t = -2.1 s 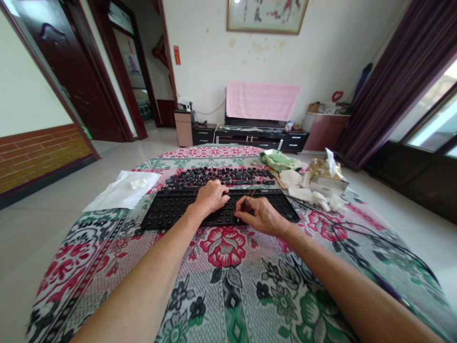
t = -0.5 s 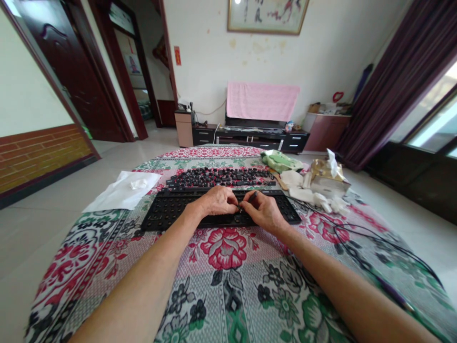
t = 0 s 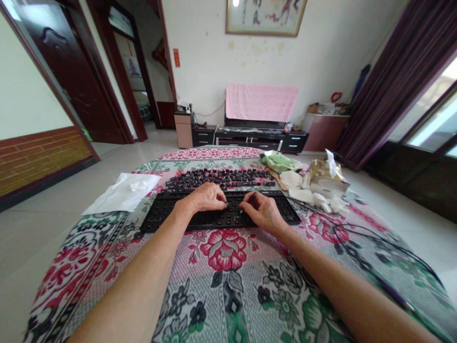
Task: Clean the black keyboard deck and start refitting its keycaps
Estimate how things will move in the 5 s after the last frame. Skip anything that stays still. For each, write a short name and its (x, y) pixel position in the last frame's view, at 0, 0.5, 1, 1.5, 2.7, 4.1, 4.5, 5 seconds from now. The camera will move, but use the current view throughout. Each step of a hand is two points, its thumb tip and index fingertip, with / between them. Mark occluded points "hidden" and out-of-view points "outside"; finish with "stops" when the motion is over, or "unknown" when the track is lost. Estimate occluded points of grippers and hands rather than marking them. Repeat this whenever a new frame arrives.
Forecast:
black keycap puller with wire loop: (251, 198) (252, 196) (253, 196) (251, 196) (258, 202) (255, 204) (252, 208) (255, 203)
left hand: (224, 205)/(225, 205) (229, 184)/(229, 183) (231, 188)/(231, 187) (228, 184)/(229, 186) unknown
right hand: (244, 203)/(245, 204) (245, 201)/(247, 203) (245, 201)/(246, 203) (245, 201)/(246, 203) (249, 210)/(251, 209) (248, 213)/(249, 213) (246, 218)/(246, 219) (248, 210)/(250, 210)

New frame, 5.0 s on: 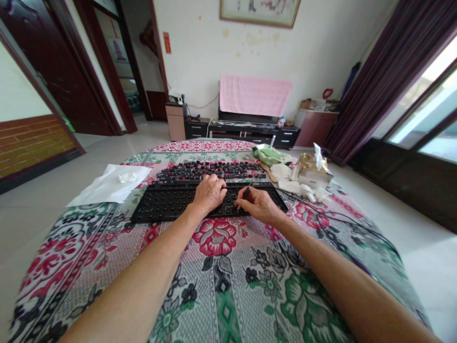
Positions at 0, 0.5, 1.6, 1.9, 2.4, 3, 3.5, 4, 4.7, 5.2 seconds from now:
left hand: (225, 189)/(224, 188) (232, 195)/(233, 195) (223, 199)/(226, 195) (224, 200)/(226, 198) (222, 192)/(222, 190) (228, 179)/(229, 177) (225, 178)/(223, 180) (216, 203)/(215, 195) (212, 201)/(214, 199) (212, 202)/(214, 199)
right hand: (238, 200)/(240, 200) (241, 191)/(244, 192) (240, 195)/(241, 195) (239, 195)/(241, 195) (240, 195)/(241, 196) (241, 194)/(242, 196) (241, 195)/(241, 196) (239, 196)/(240, 196) (242, 190)/(244, 193) (240, 192)/(243, 194)

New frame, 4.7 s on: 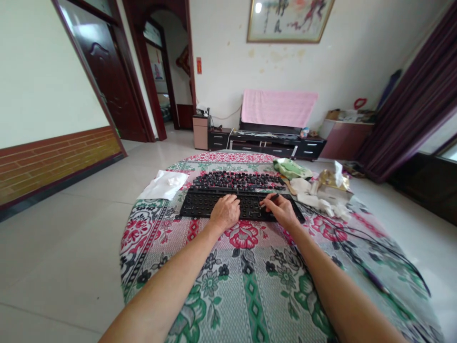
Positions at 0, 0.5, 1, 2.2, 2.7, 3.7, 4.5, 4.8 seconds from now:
black keycap puller with wire loop: (272, 198) (271, 199) (272, 199) (266, 200) (265, 200) (269, 200) (282, 197) (300, 192)
left hand: (240, 206)/(241, 205) (239, 206)/(240, 205) (239, 206)/(241, 203) (234, 207)/(239, 204) (234, 207)/(239, 204) (228, 209)/(236, 207) (250, 212)/(252, 207) (262, 220)/(262, 207)
right hand: (265, 199)/(267, 202) (263, 201)/(265, 202) (263, 201)/(265, 203) (259, 203)/(260, 205) (258, 202)/(260, 204) (261, 203)/(263, 205) (274, 198)/(276, 199) (292, 189)/(294, 191)

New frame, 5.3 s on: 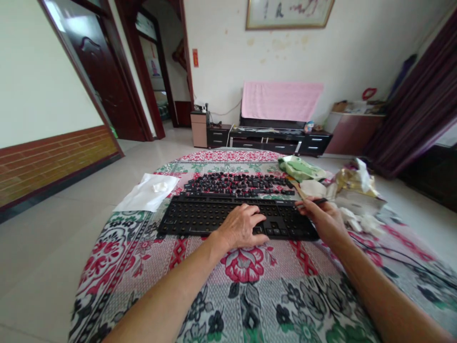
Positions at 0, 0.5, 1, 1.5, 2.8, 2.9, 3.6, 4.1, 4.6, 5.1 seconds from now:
black keycap puller with wire loop: (317, 201) (316, 201) (311, 201) (305, 200) (280, 213) (280, 213) (279, 215) (286, 209) (278, 217) (276, 213)
left hand: (269, 240)/(266, 220) (266, 240)/(264, 220) (262, 238)/(261, 219) (261, 236)/(260, 217) (253, 222)/(258, 213) stops
right hand: (305, 200)/(305, 202) (303, 200)/(305, 202) (298, 200)/(299, 202) (294, 200)/(296, 202) (269, 221)/(270, 221) (269, 221)/(270, 221) (270, 223)/(269, 223) (276, 216)/(275, 215) (272, 226)/(268, 225) (267, 213)/(265, 223)

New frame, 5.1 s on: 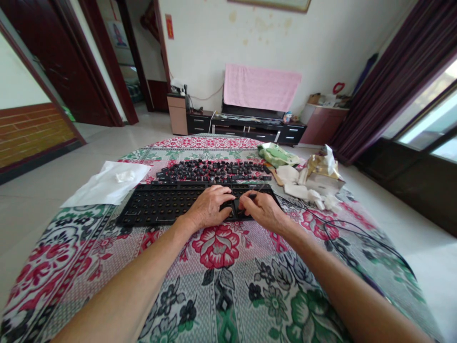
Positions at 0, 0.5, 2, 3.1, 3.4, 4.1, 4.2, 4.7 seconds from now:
black keycap puller with wire loop: (251, 198) (253, 198) (252, 203) (253, 196) (253, 198) (246, 202) (247, 202) (256, 189)
left hand: (231, 208)/(235, 201) (230, 208)/(235, 201) (237, 220)/(236, 202) (234, 209)/(238, 204) (233, 210)/(234, 208) (231, 205)/(236, 203) (231, 206)/(236, 203) (232, 209)/(235, 203)
right hand: (243, 198)/(241, 208) (245, 200)/(246, 200) (243, 205)/(244, 206) (242, 197)/(245, 198) (241, 197)/(244, 198) (238, 205)/(233, 201) (237, 206)/(234, 202) (245, 195)/(245, 191)

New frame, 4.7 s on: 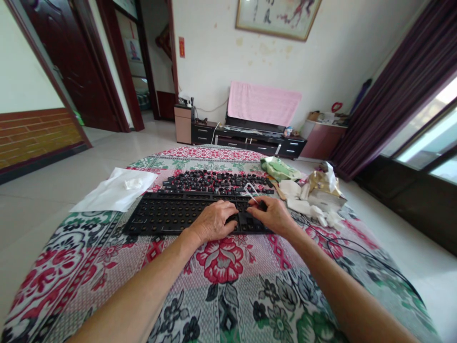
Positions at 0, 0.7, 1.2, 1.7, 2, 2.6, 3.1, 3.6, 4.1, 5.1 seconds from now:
black keycap puller with wire loop: (260, 203) (254, 186) (254, 186) (254, 185) (265, 178) (265, 203) (266, 205) (263, 208) (258, 211) (259, 209)
right hand: (249, 209)/(249, 204) (246, 193)/(245, 191) (246, 193)/(245, 191) (246, 193)/(246, 192) (265, 174)/(259, 178) (256, 204)/(259, 209) (257, 208)/(257, 211) (256, 216)/(255, 218) (251, 218)/(248, 219) (250, 210)/(254, 220)

